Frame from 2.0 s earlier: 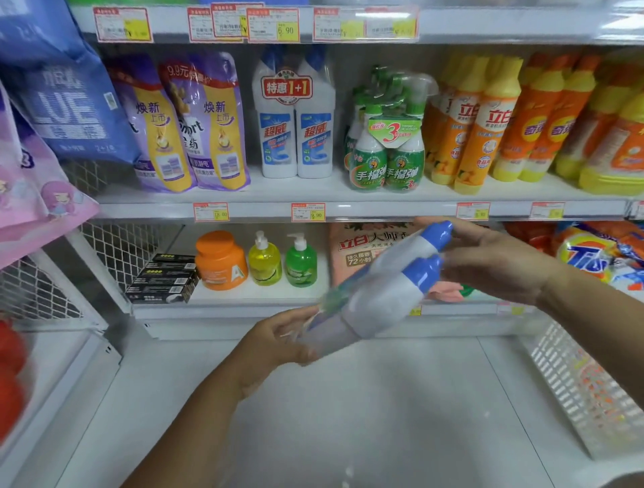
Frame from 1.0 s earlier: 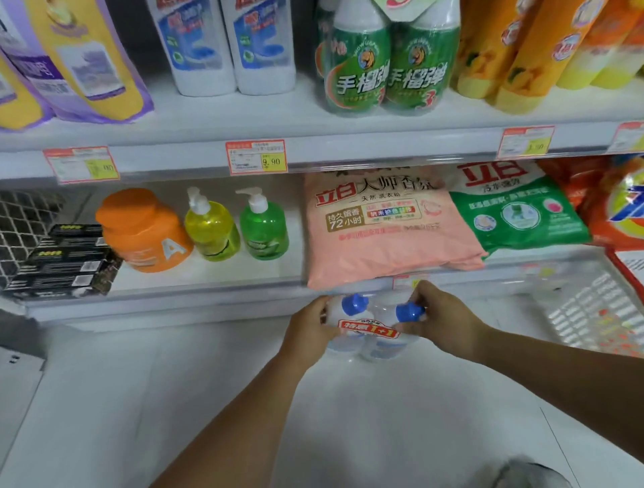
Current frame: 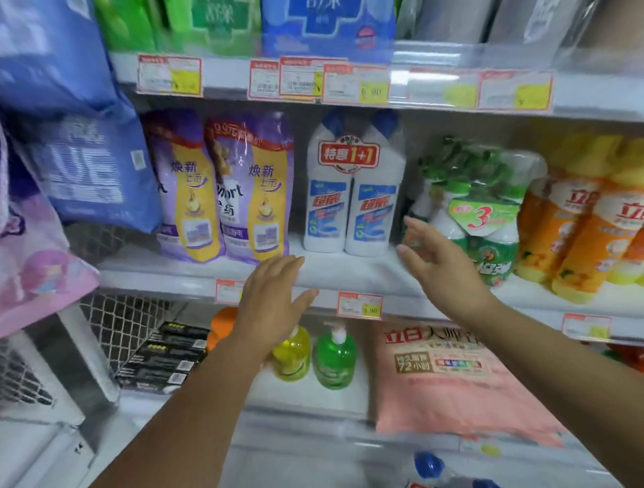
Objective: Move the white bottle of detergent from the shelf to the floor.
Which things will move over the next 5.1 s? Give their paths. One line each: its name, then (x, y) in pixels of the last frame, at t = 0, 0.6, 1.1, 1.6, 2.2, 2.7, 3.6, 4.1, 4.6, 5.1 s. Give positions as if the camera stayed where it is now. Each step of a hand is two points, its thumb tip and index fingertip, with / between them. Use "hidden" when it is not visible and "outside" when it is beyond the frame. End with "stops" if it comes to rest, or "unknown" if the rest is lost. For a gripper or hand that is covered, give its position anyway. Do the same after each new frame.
twin pack of white detergent bottles with blue caps: (352, 183) (352, 188) (364, 202) (452, 266) (516, 478) outside outside outside outside outside
left hand: (312, 292)/(299, 262) (313, 285)/(306, 271) (317, 285)/(301, 249) (404, 391)/(386, 337) outside/(390, 446) outside/(420, 445) outside outside outside (343, 351)/(342, 314)
right hand: (398, 246)/(399, 216) (353, 215)/(372, 200) (379, 239)/(387, 216) (492, 337)/(493, 279) outside/(580, 387) outside outside/(625, 470) outside outside (467, 394)/(464, 392)

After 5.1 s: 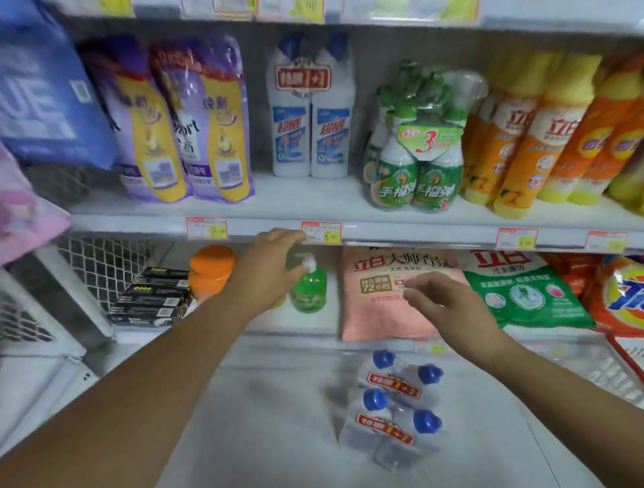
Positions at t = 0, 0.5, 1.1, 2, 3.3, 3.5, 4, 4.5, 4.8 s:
twin pack of white detergent bottles with blue caps: (310, 109) (303, 104) (301, 112) (360, 236) (406, 393) (390, 388) (292, 379) stops
left hand: (304, 269)/(304, 239) (284, 220)/(275, 204) (282, 219)/(275, 200) (315, 337)/(299, 287) (331, 447)/(320, 355) (325, 472)/(328, 357) (291, 365)/(288, 325) (280, 383)/(274, 360) (279, 384)/(275, 363)
right hand: (405, 292)/(403, 291) (320, 132)/(334, 113) (313, 128)/(335, 109) (402, 252)/(434, 168) (501, 363)/(459, 293) (481, 347)/(449, 302) (314, 300)/(351, 312) (300, 364)/(324, 354) (302, 368)/(322, 357)

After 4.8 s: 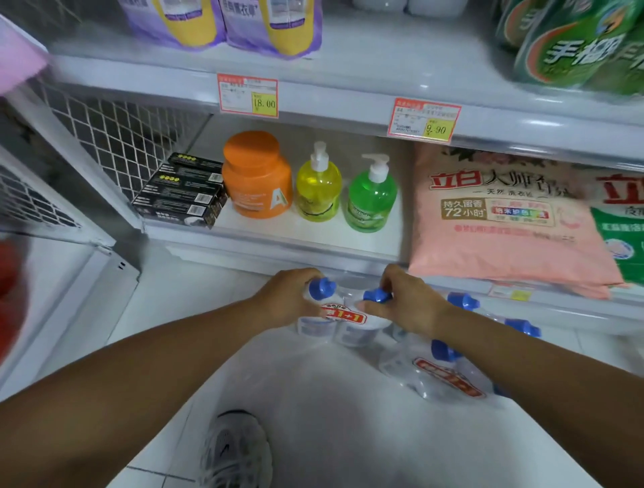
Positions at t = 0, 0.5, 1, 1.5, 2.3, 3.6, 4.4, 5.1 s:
twin pack of white detergent bottles with blue caps: (411, 7) (411, 7) outside outside outside (569, 259) (510, 161) outside
left hand: (327, 315)/(324, 290) (380, 127)/(385, 73) (383, 73)/(371, 67) (382, 73)/(371, 66) (434, 6)/outside (388, 334)/(388, 202) (369, 274)/(348, 202) (395, 37)/(366, 5)
right hand: (358, 303)/(383, 293) (481, 127)/(482, 108) outside outside outside outside outside outside

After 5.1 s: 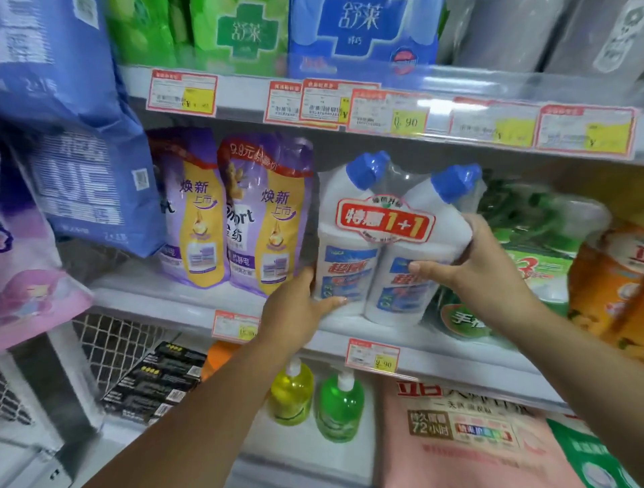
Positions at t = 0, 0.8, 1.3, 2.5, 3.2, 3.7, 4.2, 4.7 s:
twin pack of white detergent bottles with blue caps: hidden hidden hidden outside (384, 226) (373, 227) (370, 215) (372, 208)
twin pack of white detergent bottles with blue caps: (390, 241) (373, 207) (376, 195) (355, 239) hidden hidden hidden hidden
left hand: (347, 296)/(328, 273) (336, 313)/(320, 290) (337, 313)/(321, 294) outside/(282, 477) (333, 302)/(319, 259) (303, 335)/(291, 303) stops
right hand: (411, 266)/(435, 223) (373, 261)/(399, 233) (374, 249)/(395, 228) outside (398, 292)/(418, 256) (383, 265)/(403, 249) (371, 267)/(400, 233) (377, 256)/(403, 227)

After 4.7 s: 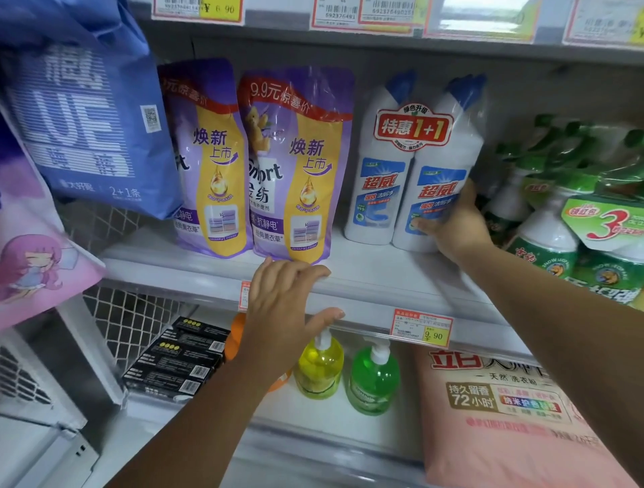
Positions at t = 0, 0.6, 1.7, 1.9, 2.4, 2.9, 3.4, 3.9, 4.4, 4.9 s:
twin pack of white detergent bottles with blue caps: outside outside outside outside (454, 201) (421, 184) (418, 176) (416, 168) (413, 191) (413, 191)
left hand: (341, 305)/(324, 273) (337, 328)/(333, 287) outside/(461, 474) (441, 477)/(415, 396) (399, 253)/(368, 194) (347, 305)/(324, 274) (349, 304)/(327, 276) (346, 304)/(326, 275) outside outside/(413, 470)
right hand: (417, 219)/(446, 186) (460, 257)/(472, 223) outside outside (445, 263)/(463, 230) (425, 226)/(439, 209) (414, 228)/(453, 195) (413, 221)/(449, 196) outside outside

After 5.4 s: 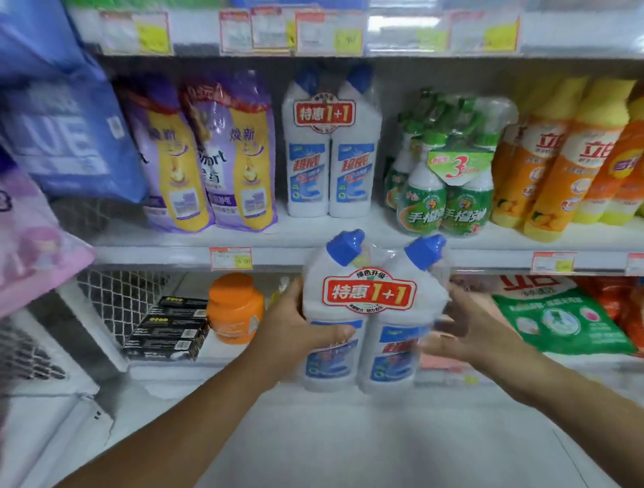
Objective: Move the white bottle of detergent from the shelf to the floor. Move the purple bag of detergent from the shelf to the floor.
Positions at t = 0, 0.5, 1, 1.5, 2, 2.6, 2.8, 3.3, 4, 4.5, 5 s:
twin pack of white detergent bottles with blue caps: (370, 314) (342, 153) (336, 153) (329, 150) (312, 148) stops
purple and yellow Comfort detergent bag: (233, 153) (233, 153) (233, 153) (233, 153) (233, 153) (235, 155) (235, 154) (250, 153) (313, 232) (425, 350) (432, 389)
left hand: (349, 339)/(333, 294) (279, 241)/(255, 207) (280, 260)/(263, 232) (278, 259)/(264, 231) (238, 254)/(216, 226) (231, 265)/(211, 229) (231, 265)/(212, 229) (234, 247)/(205, 216) (311, 333)/(314, 300) (419, 463)/(378, 369) (403, 475)/(372, 391)
right hand: (406, 349)/(409, 285) (365, 191)/(374, 156) (354, 170)/(371, 159) (346, 195)/(364, 167) (239, 195)/(239, 176) (236, 187)/(256, 184) (217, 186)/(258, 174) (242, 176)/(254, 170) (341, 270)/(334, 245) (502, 288)/(473, 242) (524, 331)/(481, 309)

